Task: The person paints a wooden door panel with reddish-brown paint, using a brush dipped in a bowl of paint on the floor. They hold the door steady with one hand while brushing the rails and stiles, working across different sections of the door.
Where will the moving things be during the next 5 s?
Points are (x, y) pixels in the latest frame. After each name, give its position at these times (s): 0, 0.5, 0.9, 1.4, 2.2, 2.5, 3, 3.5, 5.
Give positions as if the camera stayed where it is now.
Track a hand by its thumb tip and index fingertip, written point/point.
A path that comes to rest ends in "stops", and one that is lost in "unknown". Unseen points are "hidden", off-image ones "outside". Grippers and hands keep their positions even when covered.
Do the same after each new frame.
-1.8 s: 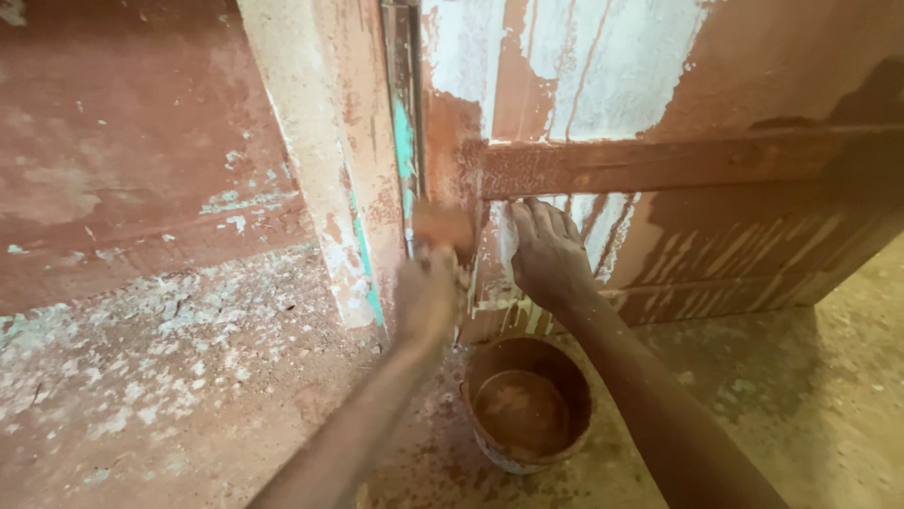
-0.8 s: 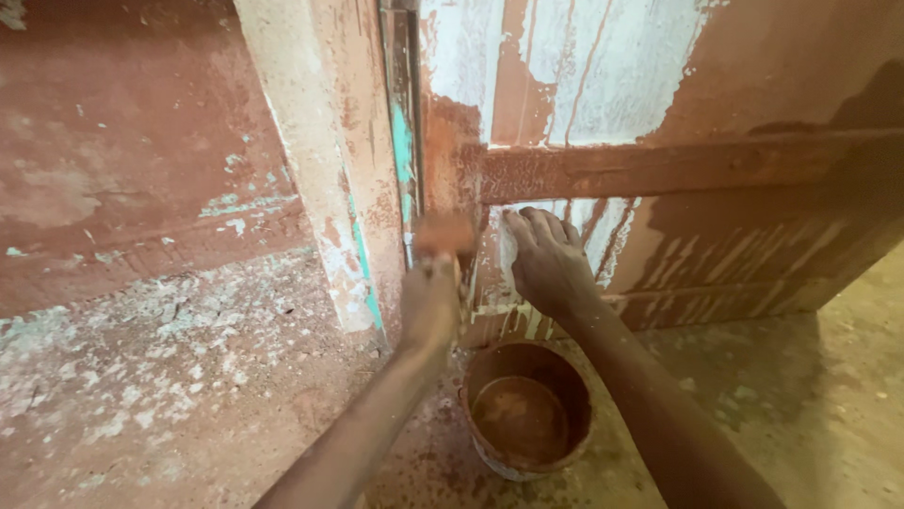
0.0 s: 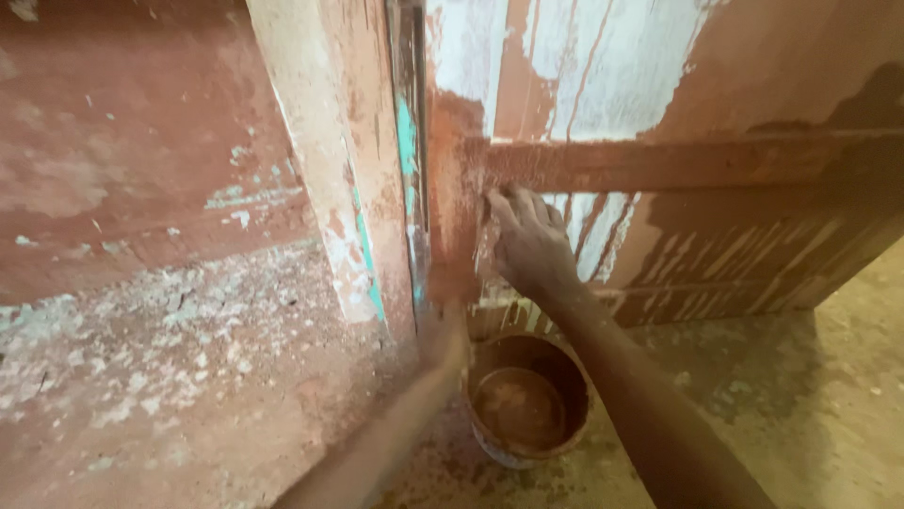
wide paintbrush coated in reddish-brown paint: (449, 288) (464, 218) (472, 308) (451, 153) (464, 206) (468, 173) (465, 275) (459, 182) (524, 203)
left hand: (453, 296)/(462, 307) (467, 258)/(482, 285) (470, 327)/(474, 336) (450, 191)/(469, 216) (464, 224)/(477, 243) (477, 209)/(489, 238) (468, 293)/(483, 303) (460, 215)/(476, 229) (478, 208)/(439, 148)
right hand: (508, 235)/(495, 194) (522, 242)/(514, 198) (518, 242)/(510, 203) (517, 250)/(508, 209) (521, 248)/(513, 206) (532, 254)/(524, 211) (530, 248)/(522, 208) (488, 182)/(458, 218) (522, 235)/(528, 256)

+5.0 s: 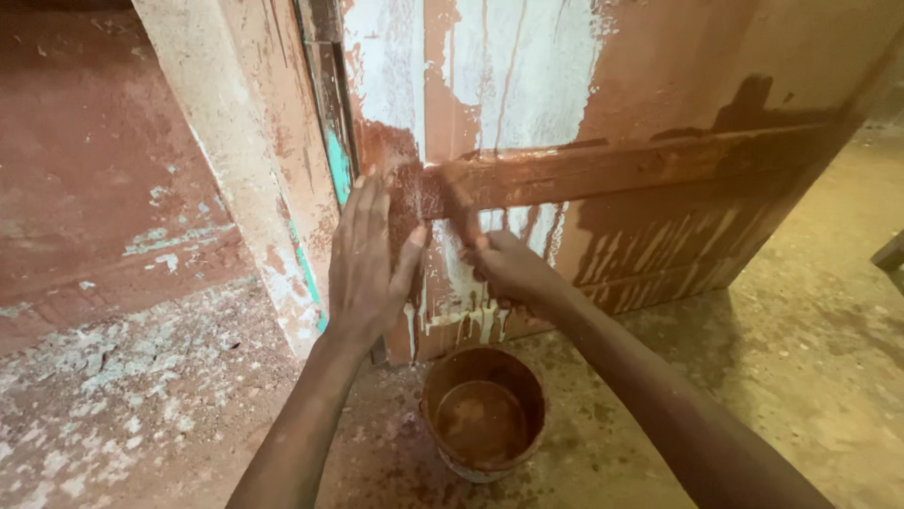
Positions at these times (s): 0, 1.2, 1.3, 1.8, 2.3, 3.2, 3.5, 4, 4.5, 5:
wide paintbrush coated in reddish-brown paint: (465, 219) (433, 212) (435, 215) (624, 194) (423, 214) (477, 204) (433, 225) (578, 209) (400, 234) (609, 196)
left hand: (419, 230)/(375, 175) (393, 228)/(352, 180) (404, 226)/(366, 177) (413, 228)/(370, 182) (388, 224)/(354, 178) (408, 258)/(376, 211) (410, 271)/(378, 221) (400, 271)/(363, 221) (385, 256)/(357, 209) (405, 249)/(370, 200)
right hand: (466, 250)/(474, 270) (453, 254)/(459, 270) (456, 254)/(467, 258) (613, 213)/(593, 228) (430, 254)/(437, 255) (477, 235)/(463, 256) (463, 252)/(445, 273) (580, 218)/(551, 241) (418, 259)/(403, 283) (595, 223)/(582, 229)

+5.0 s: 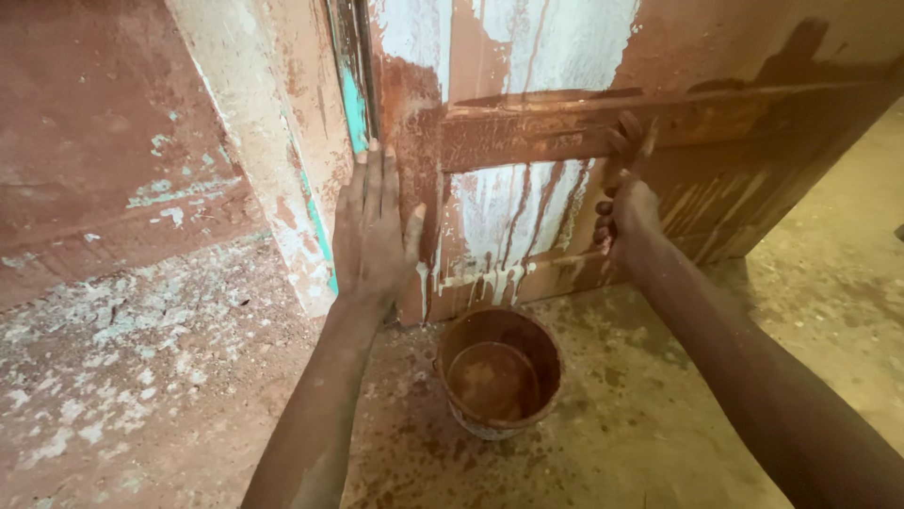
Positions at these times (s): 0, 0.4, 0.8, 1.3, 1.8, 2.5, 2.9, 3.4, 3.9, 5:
wide paintbrush coated in reddish-brown paint: (634, 156) (425, 184) (581, 153) (602, 147) (455, 172) (558, 157) (416, 205) (552, 186) (473, 177) (537, 187)
left hand: (420, 206)/(384, 153) (402, 208)/(374, 154) (415, 204)/(385, 147) (416, 205)/(388, 144) (401, 214)/(375, 150) (395, 226)/(359, 160) (397, 235)/(367, 172) (399, 238)/(365, 175) (401, 232)/(370, 167) (412, 225)/(381, 166)
right hand: (618, 184)/(603, 191) (441, 213)/(427, 235) (583, 174)/(567, 196) (601, 171)/(588, 194) (466, 212)/(456, 226) (557, 186)/(543, 203) (431, 235)/(425, 261) (546, 211)/(528, 227) (498, 216)/(483, 237) (547, 230)/(532, 233)

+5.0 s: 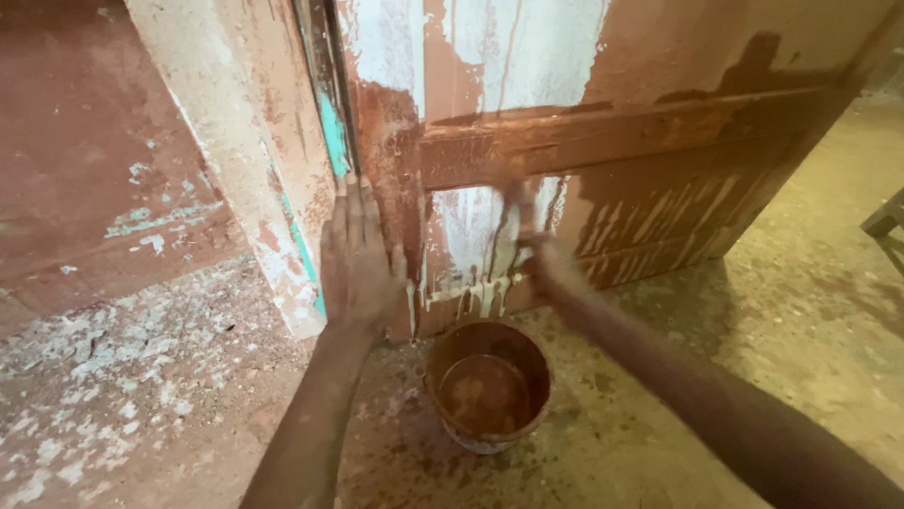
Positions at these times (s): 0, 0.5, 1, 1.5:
wide paintbrush coated in reddish-brown paint: (518, 199) (493, 195) (520, 190) (533, 185)
left hand: (396, 242)/(364, 186) (411, 238)/(376, 176) (401, 238)/(365, 173) (417, 240)/(396, 171)
right hand: (530, 240)/(516, 244) (494, 236)/(486, 238) (536, 222)/(528, 233) (539, 178)/(541, 224)

